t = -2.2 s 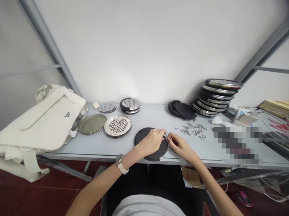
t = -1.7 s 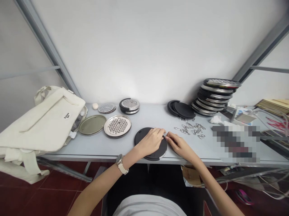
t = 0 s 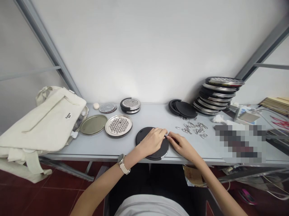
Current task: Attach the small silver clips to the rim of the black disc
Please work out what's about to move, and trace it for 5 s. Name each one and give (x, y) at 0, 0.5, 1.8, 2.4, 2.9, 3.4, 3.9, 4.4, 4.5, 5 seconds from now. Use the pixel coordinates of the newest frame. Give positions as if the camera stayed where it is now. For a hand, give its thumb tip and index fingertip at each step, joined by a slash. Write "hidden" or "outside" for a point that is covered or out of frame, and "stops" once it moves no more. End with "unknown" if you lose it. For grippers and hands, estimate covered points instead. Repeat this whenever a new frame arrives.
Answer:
right hand: (168, 137)/(169, 142) (168, 137)/(170, 142) (170, 135)/(171, 141) (169, 137)/(170, 141) (169, 137)/(170, 141) (170, 136)/(171, 139) (169, 136)/(168, 137) (169, 136)/(169, 133) (170, 136)/(169, 133) (171, 135)/(168, 136)

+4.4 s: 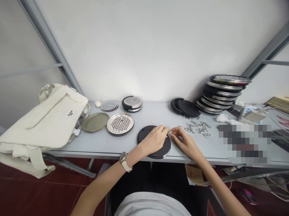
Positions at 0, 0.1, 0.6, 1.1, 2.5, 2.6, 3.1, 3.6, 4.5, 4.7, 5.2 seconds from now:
right hand: (172, 134)/(171, 132) (172, 134)/(171, 132) (173, 134)/(170, 134) (173, 134)/(172, 133) (175, 132)/(180, 136) (176, 132)/(180, 136) (176, 132)/(179, 134) (174, 133)/(171, 135) stops

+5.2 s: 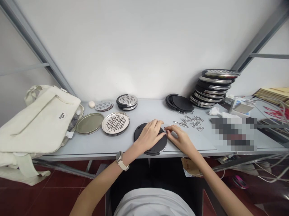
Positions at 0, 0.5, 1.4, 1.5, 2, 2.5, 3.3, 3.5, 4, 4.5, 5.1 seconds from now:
left hand: (165, 133)/(165, 126) (163, 132)/(160, 132) (163, 133)/(161, 130) (163, 133)/(162, 130) (163, 133)/(163, 130) (163, 133)/(163, 129) (163, 132)/(165, 132) (163, 132)/(163, 131) (165, 132)/(164, 131) (160, 128)/(160, 129) (162, 132)/(165, 127)
right hand: (167, 132)/(165, 132) (168, 131)/(164, 130) (165, 130)/(167, 137) stops

